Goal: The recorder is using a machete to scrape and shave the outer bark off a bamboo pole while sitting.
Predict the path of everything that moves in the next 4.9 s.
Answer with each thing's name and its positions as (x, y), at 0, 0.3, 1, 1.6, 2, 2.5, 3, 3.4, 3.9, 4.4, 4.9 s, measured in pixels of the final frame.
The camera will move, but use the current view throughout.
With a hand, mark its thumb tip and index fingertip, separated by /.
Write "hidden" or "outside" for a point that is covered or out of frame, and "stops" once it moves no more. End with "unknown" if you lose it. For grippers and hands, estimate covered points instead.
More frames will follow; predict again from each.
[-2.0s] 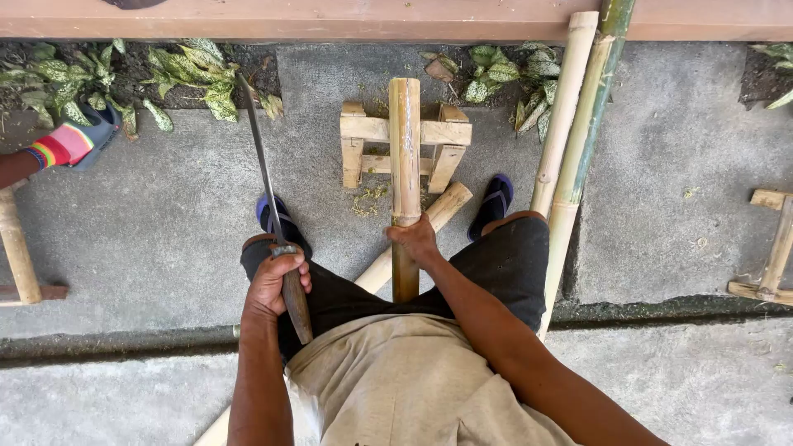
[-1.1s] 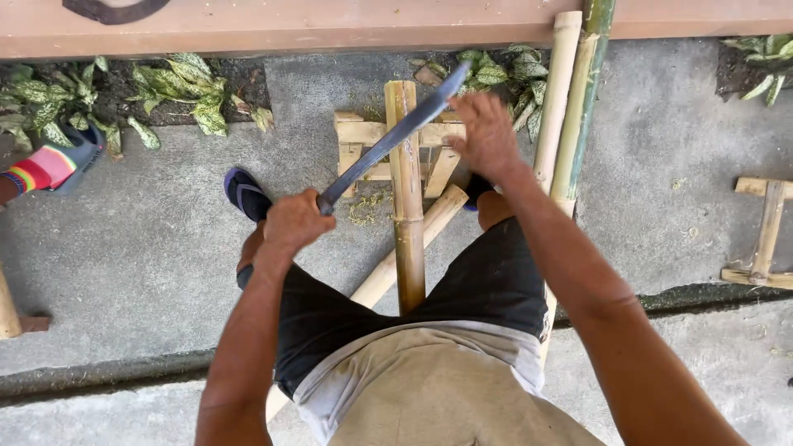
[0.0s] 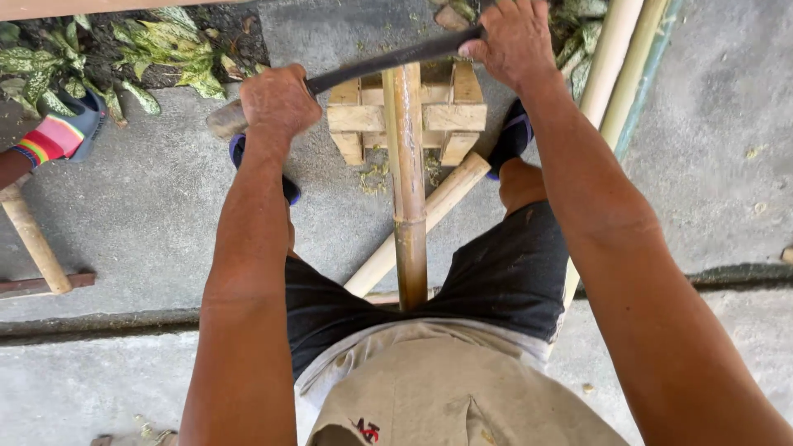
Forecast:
machete with wooden handle: (367, 67) (367, 65) (368, 73) (371, 80) (375, 84) (377, 78) (377, 82) (379, 83) (376, 89) (379, 101) (380, 121)
left hand: (305, 100)/(296, 89) (300, 97)/(296, 94) (295, 101)/(297, 88) (305, 105)/(299, 100) (304, 113)/(310, 100) (346, 87)/(325, 95) (349, 98)/(319, 117) (354, 92)/(324, 105) (354, 97)/(322, 109) (351, 108)/(323, 100) (356, 130)/(327, 137)
right hand: (458, 51)/(486, 24) (457, 49)/(481, 19) (458, 73)/(486, 49) (460, 78)/(486, 52) (462, 75)/(487, 48) (454, 74)/(479, 45) (452, 80)/(479, 54) (453, 77)/(478, 48) (456, 83)/(481, 57) (458, 93)/(477, 68) (450, 119)/(473, 91)

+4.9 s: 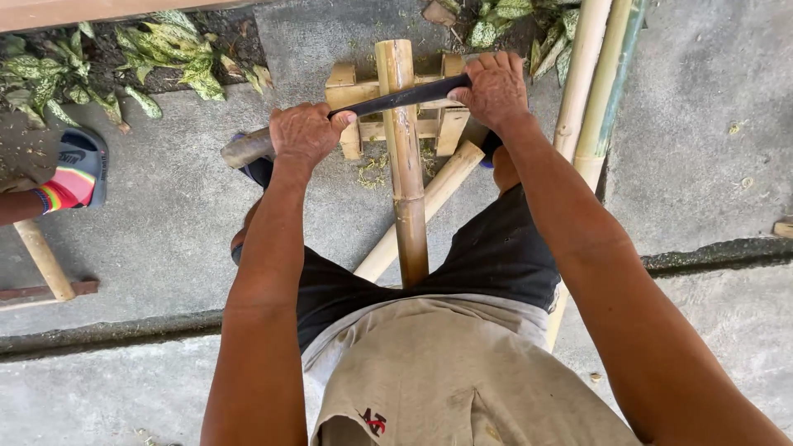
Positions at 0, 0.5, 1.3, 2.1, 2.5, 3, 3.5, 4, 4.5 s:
machete with wooden handle: (378, 104) (387, 183) (386, 93) (388, 68) (381, 124) (383, 63) (387, 154) (384, 123) (390, 178)
left hand: (355, 112)/(327, 123) (368, 196)/(341, 203) (367, 100)/(336, 128) (365, 80)/(340, 104) (357, 137)/(328, 150) (363, 66)/(331, 80) (370, 162)/(338, 171) (365, 134)/(335, 141) (372, 187)/(344, 191)
right hand: (447, 100)/(468, 71) (453, 177)/(472, 155) (461, 86)/(485, 65) (461, 59)/(483, 35) (443, 110)/(466, 79) (458, 61)/(485, 39) (454, 152)/(482, 132) (449, 115)/(478, 90) (455, 176)/(474, 150)

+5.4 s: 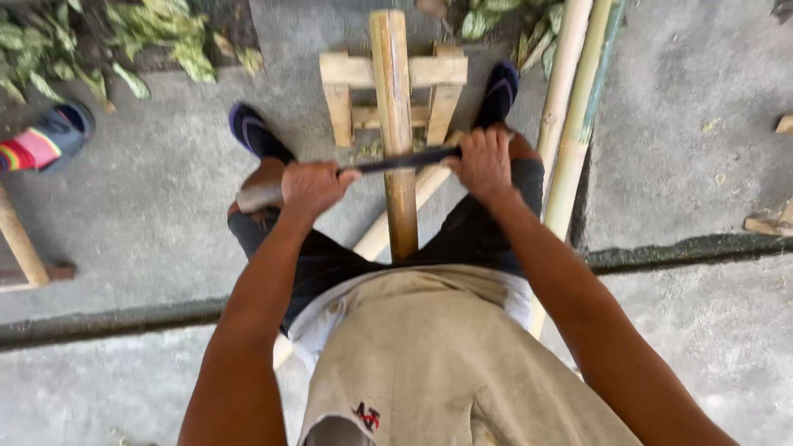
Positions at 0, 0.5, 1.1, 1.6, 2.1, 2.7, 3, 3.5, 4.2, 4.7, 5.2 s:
machete with wooden handle: (379, 166) (383, 166) (387, 170) (370, 184) (389, 197) (383, 138) (386, 138) (386, 135) (381, 65) (388, 71) (385, 90)
left hand: (359, 172)/(335, 172) (368, 175)/(341, 184) (367, 179)/(340, 186) (331, 209)/(312, 195) (330, 196)/(326, 200) (327, 144)/(324, 138) (325, 138)/(324, 137) (321, 141)/(321, 143) (321, 83)/(320, 76) (319, 74)/(322, 72) (323, 96)/(318, 90)
right hand: (443, 162)/(465, 134) (444, 163)/(464, 142) (447, 167)/(466, 147) (445, 175)/(459, 163) (465, 181)/(461, 169) (470, 125)/(464, 113) (457, 124)/(465, 115) (461, 99)/(470, 110) (467, 41)/(476, 57) (470, 30)/(479, 53) (467, 52)/(477, 70)

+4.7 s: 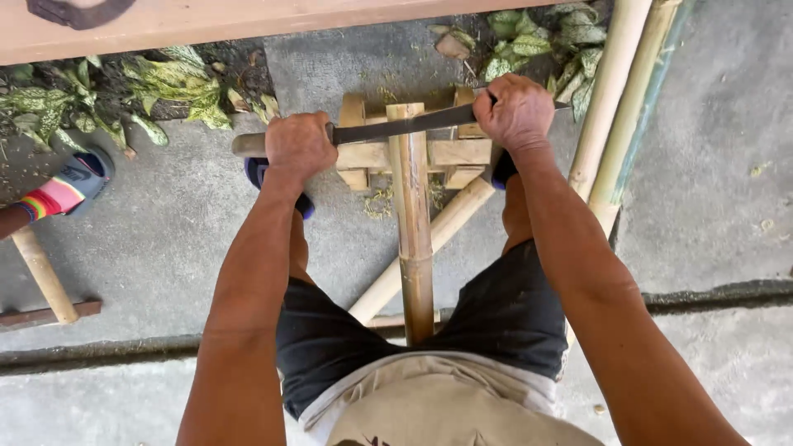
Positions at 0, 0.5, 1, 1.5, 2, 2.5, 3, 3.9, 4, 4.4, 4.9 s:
machete with wooden handle: (394, 128) (391, 149) (389, 111) (394, 132) (392, 132) (396, 129) (392, 131) (394, 101) (394, 139) (387, 119) (386, 129)
left hand: (320, 133)/(324, 130) (325, 156)/(321, 148) (322, 127)/(321, 118) (324, 136)/(323, 133) (321, 125)/(321, 120) (323, 130)/(327, 123) (327, 146)/(327, 144) (329, 136)/(324, 131) (331, 148)/(325, 138) (337, 170)/(328, 148) (332, 165)/(322, 156)
right hand: (486, 82)/(496, 103) (482, 110)/(492, 126) (485, 86)/(496, 107) (489, 93)/(500, 114) (488, 99)/(496, 121) (487, 86)/(498, 97) (480, 98)/(493, 112) (482, 73)/(499, 89) (479, 87)/(498, 101) (469, 101)/(492, 99) (465, 116)/(487, 106)

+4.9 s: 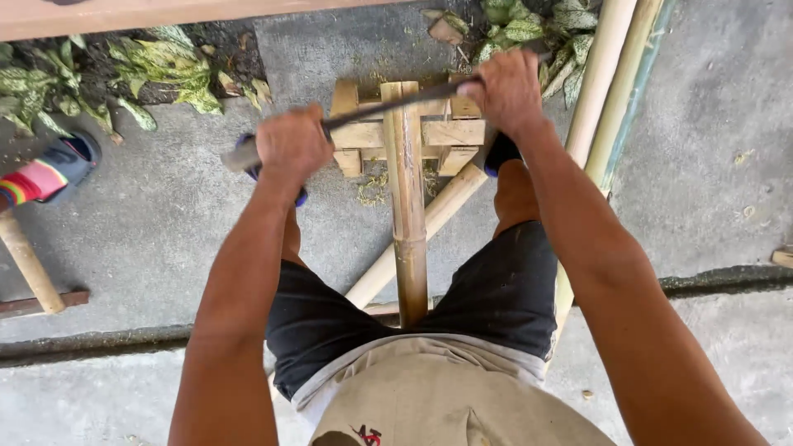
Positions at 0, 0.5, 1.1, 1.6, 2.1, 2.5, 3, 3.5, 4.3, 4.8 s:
machete with wooden handle: (380, 108) (383, 131) (386, 125) (384, 163) (386, 173) (383, 136) (385, 161) (387, 170) (391, 158) (393, 184)
left hand: (328, 142)/(317, 134) (326, 150)/(319, 140) (341, 149)/(321, 143) (323, 185)/(321, 179) (331, 195)/(327, 192) (325, 154)/(320, 147) (335, 190)/(327, 185) (337, 191)/(333, 186) (334, 183)/(331, 179) (339, 206)/(338, 198)
right hand: (457, 96)/(479, 88) (452, 124)/(477, 111) (455, 114)/(472, 105) (451, 149)/(472, 131) (459, 158)/(483, 149) (451, 124)/(474, 104) (457, 149)/(483, 138) (455, 157)/(475, 147) (461, 141)/(485, 124) (461, 171)/(482, 160)

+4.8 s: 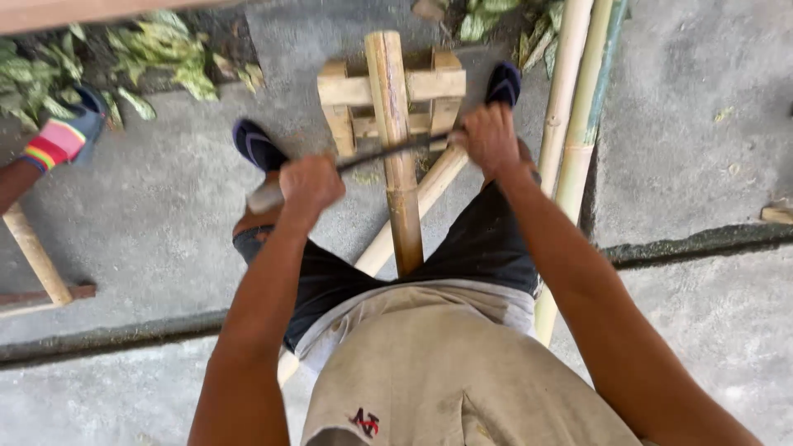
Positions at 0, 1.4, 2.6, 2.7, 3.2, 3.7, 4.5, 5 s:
machete with wooden handle: (383, 152) (384, 185) (377, 94) (378, 117) (376, 114) (379, 134) (380, 127) (389, 159)
left hand: (330, 174)/(329, 167) (333, 199)/(333, 196) (320, 126)/(321, 116) (320, 133)/(320, 123) (324, 137)/(321, 133) (321, 144)/(322, 135) (330, 146)/(328, 144) (333, 168)/(335, 162)
right hand: (448, 138)/(469, 128) (448, 174)/(466, 163) unknown

